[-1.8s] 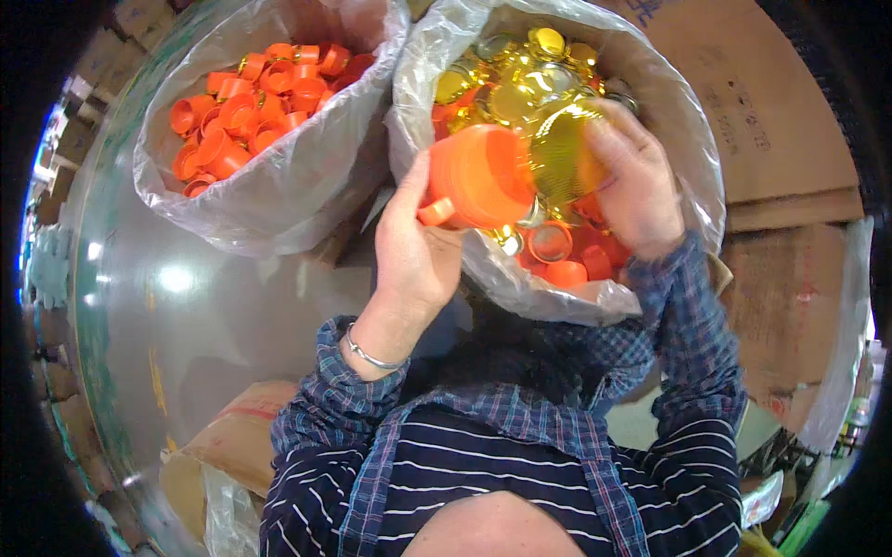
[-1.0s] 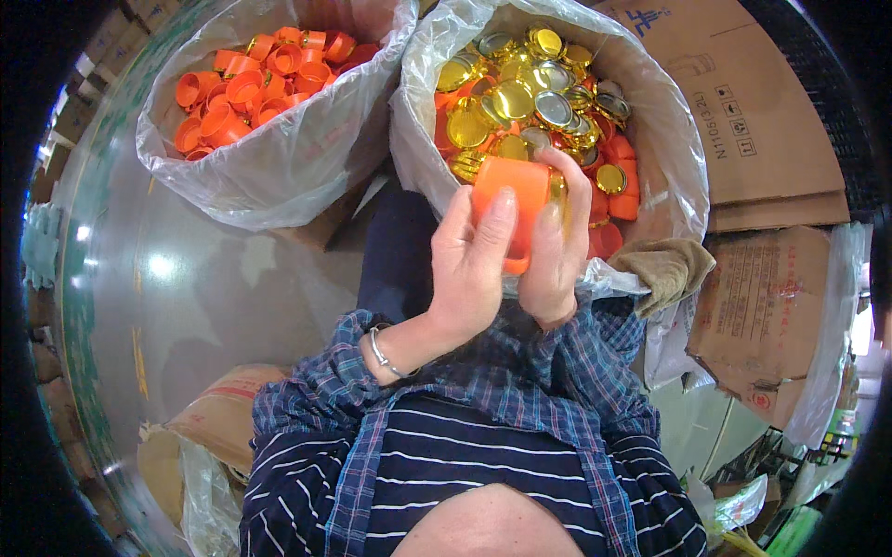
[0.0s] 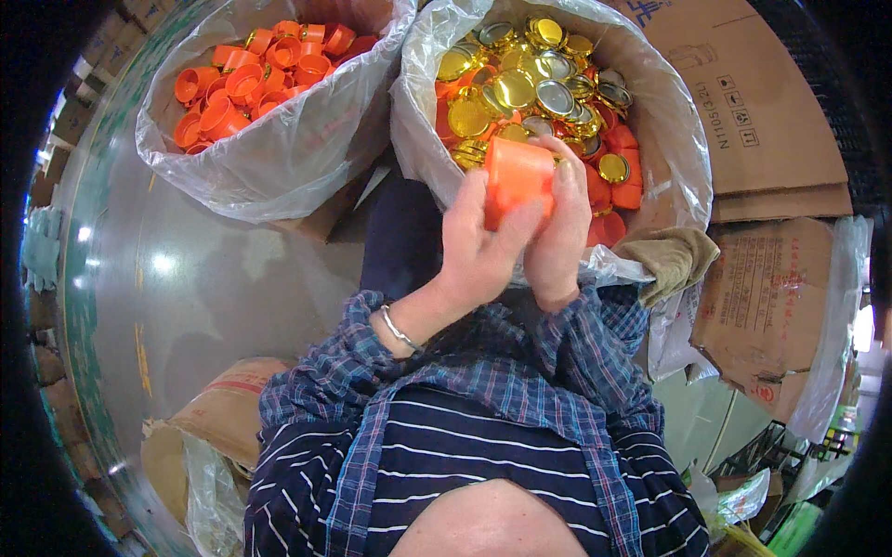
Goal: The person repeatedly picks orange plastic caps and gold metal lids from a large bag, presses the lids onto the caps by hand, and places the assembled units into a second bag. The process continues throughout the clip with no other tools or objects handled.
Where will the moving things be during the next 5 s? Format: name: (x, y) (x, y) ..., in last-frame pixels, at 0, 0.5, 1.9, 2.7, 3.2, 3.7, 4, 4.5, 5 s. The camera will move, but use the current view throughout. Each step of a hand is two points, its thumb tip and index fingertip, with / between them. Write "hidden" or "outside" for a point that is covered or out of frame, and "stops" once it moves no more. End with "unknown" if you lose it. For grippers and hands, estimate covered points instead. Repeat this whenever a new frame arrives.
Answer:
orange plastic cap: (519, 178) (504, 189) (508, 212) (502, 234) (501, 216) (515, 215) (513, 216) (515, 208) (519, 191)
gold metal lid: (560, 174) (536, 183) (486, 248) (505, 273) (523, 252) (559, 226) (561, 212) (551, 189) (558, 176)
left hand: (527, 200)/(511, 179) (487, 156)/(502, 155) (492, 271)/(498, 183) (530, 286)/(499, 210) (531, 274)/(477, 209) (504, 257)/(504, 229) (516, 239)/(519, 222) (508, 213)/(525, 203) (515, 196)/(527, 188)
right hand: (547, 174)/(544, 147) (534, 177)/(538, 148) (568, 193)/(545, 191) (524, 228)/(521, 203) (580, 186)/(547, 167) (523, 229)/(561, 173) (547, 208)/(552, 174) (557, 185)/(544, 166) (559, 183)/(546, 150)

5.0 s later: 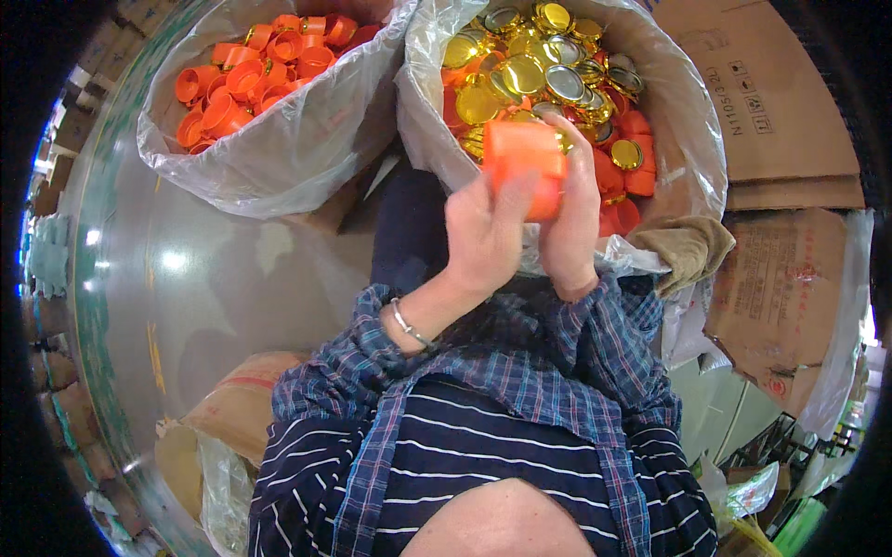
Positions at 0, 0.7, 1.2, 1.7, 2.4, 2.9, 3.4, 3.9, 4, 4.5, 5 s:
orange plastic cap: (524, 167) (503, 187) (482, 219) (237, 47) hidden hidden hidden hidden hidden hidden hidden
gold metal lid: (563, 150) (548, 183) (501, 246) hidden hidden hidden hidden hidden hidden hidden hidden
orange plastic cap: hidden hidden hidden (642, 173) (626, 165) (496, 126) (485, 158) (528, 169) (532, 184) (536, 185) (543, 191)
left hand: (519, 170)/(532, 163) (473, 136)/(519, 130) (458, 171)/(513, 171) (183, 69)/(196, 62) (395, 124)/(398, 115) (449, 118)/(457, 106) (427, 143)/(446, 133) (479, 139)/(512, 128) (490, 148)/(522, 138) (545, 205)/(534, 199) (579, 248)/(561, 201)
right hand: (564, 157)/(551, 125) (523, 194)/(565, 134) (478, 263)/(504, 194) (605, 134)/(614, 138) (619, 130)/(617, 135) (616, 192)/(619, 188) (615, 185)/(616, 183) (566, 188)/(586, 159) (544, 207)/(579, 146) (592, 176)/(562, 140) (606, 164)/(559, 145)

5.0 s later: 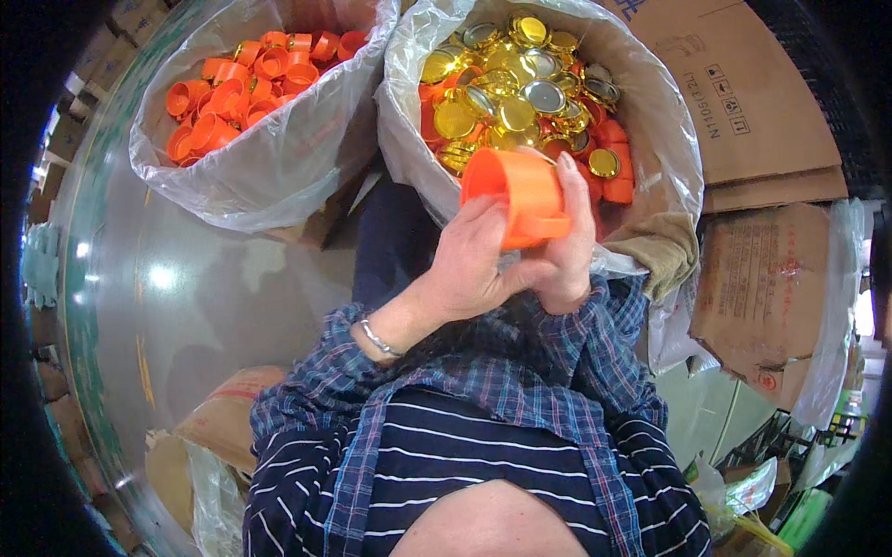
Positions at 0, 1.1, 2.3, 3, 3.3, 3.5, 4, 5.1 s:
orange plastic cap: (513, 198) (238, 44) hidden hidden hidden hidden hidden hidden
gold metal lid: (555, 178) (256, 38) hidden hidden hidden hidden hidden hidden
orange plastic cap: hidden hidden (488, 105) (537, 142) (546, 156) (593, 158) (528, 215) (530, 194)
gold metal lid: hidden hidden (564, 158) (572, 146) (584, 158) (619, 153) (556, 218) (567, 190)
left hand: (549, 251)/(530, 206) (203, 40)/(197, 48) (493, 76)/(478, 90) (511, 114)/(532, 126) (517, 114)/(524, 120) (482, 96)/(483, 96) (527, 154)/(551, 163) (496, 149)/(536, 151)
right hand: (574, 169)/(529, 154) (515, 158)/(521, 150) (561, 157)/(565, 149) (585, 133)/(595, 108) (545, 162)/(594, 118) (590, 147)/(634, 123) (538, 221)/(558, 171) (535, 181)/(567, 145)

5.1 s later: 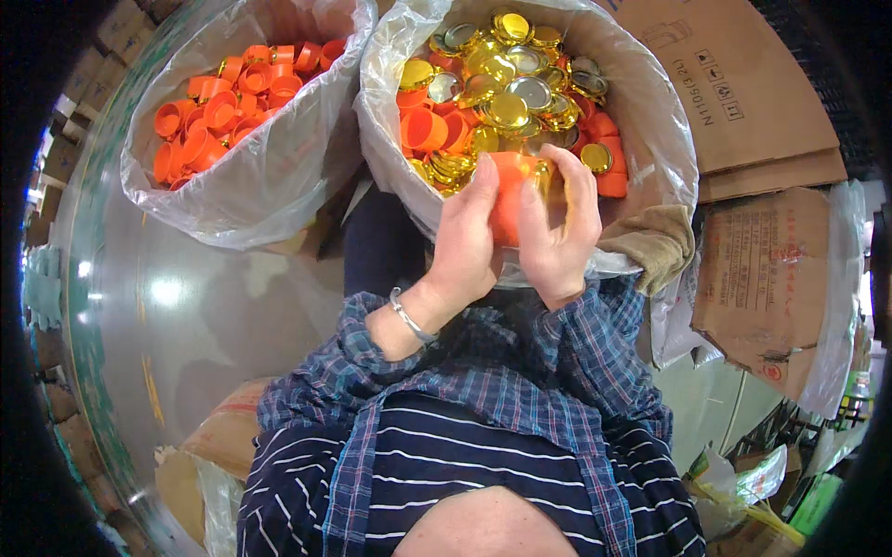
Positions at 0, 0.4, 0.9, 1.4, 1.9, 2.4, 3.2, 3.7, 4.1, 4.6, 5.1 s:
orange plastic cap: (510, 199) (275, 64) hidden hidden hidden hidden hidden hidden hidden hidden hidden
gold metal lid: (549, 192) (311, 66) hidden hidden hidden hidden hidden hidden hidden hidden hidden
orange plastic cap: hidden hidden (452, 129) (450, 117) (466, 158) (487, 192) (482, 188) (524, 213) (505, 202) (498, 183) (452, 222)
gold metal lid: hidden hidden hidden (502, 126) (522, 136) (525, 197) (510, 216) (560, 231) (542, 194) (534, 171) (477, 240)
left hand: (472, 155)/(516, 153) (270, 40)/(260, 39) (448, 158)/(441, 141) (463, 107)/(466, 103) (422, 125)/(435, 109) (459, 161)/(475, 141) (514, 242)/(466, 152) (546, 285)/(519, 189) (509, 192)/(507, 175) (474, 145)/(498, 149) (424, 188)/(476, 186)
right hand: (514, 186)/(547, 145) (543, 122)/(541, 113) (486, 121)/(509, 97) (502, 122)/(509, 106) (540, 115)/(527, 101) (480, 215)/(536, 132) (529, 172)/(517, 157) (566, 156)/(516, 162) (536, 193)/(542, 164) (509, 173)/(533, 132) (453, 243)/(470, 192)

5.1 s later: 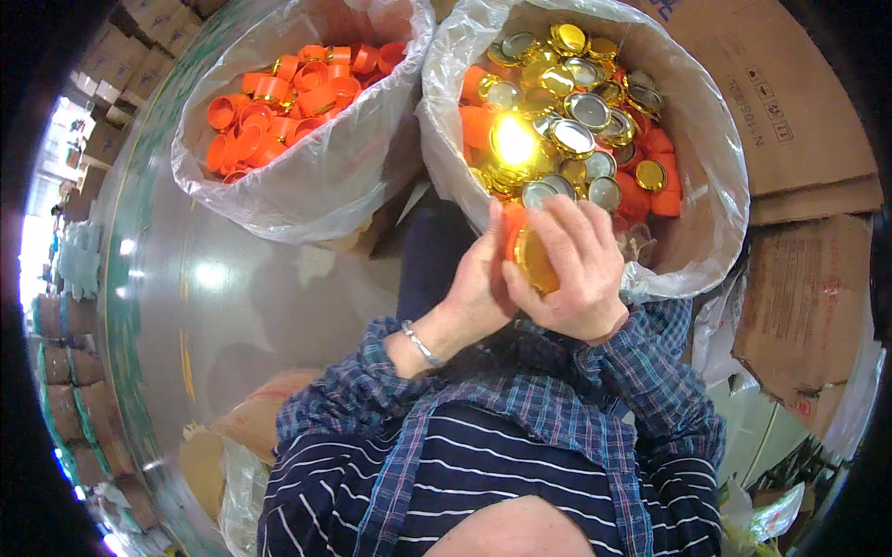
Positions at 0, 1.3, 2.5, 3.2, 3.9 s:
orange plastic cap: hidden (486, 142) (576, 198) (567, 212) (567, 211)
gold metal lid: hidden (578, 192) (619, 208) (598, 223) (601, 209)
left hand: (487, 201)/(538, 201) (475, 151)/(480, 132) (558, 167)/(564, 149) (549, 173)/(562, 163) (544, 172)/(567, 170)
right hand: (514, 258)/(536, 210) (581, 221)/(580, 177) (592, 218)/(641, 157) (561, 230)/(613, 174) (592, 205)/(611, 162)

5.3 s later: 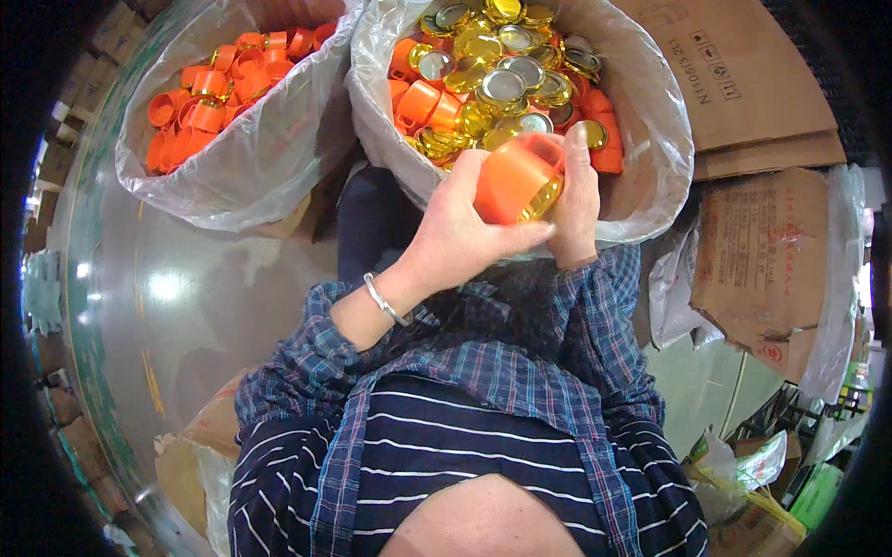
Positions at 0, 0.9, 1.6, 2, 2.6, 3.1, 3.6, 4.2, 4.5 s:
orange plastic cap: (514, 178) (443, 186) hidden hidden hidden hidden hidden hidden hidden
gold metal lid: (541, 201) (483, 186) hidden hidden hidden hidden hidden hidden hidden
orange plastic cap: hidden hidden hidden (414, 110) (515, 124) (517, 167) (504, 172) (509, 188) (511, 199)
gold metal lid: hidden hidden hidden (524, 125) (576, 105) (554, 174) (534, 176) (530, 225) (531, 230)
left hand: (541, 226)/(506, 162) (411, 154)/(456, 151) (470, 66)/(452, 51) (417, 113)/(430, 88) (480, 71)/(497, 65) (496, 126)/(508, 100) (490, 130)/(504, 116) (526, 251)/(499, 172) (528, 254)/(503, 176)
right hand: (581, 128)/(528, 134) (448, 188)/(489, 132) (508, 132)/(524, 141) (520, 134)/(528, 131) (545, 115)/(570, 75) (511, 197)/(553, 112) (499, 174)/(537, 128) (559, 152)/(531, 152) (560, 157)/(526, 157)

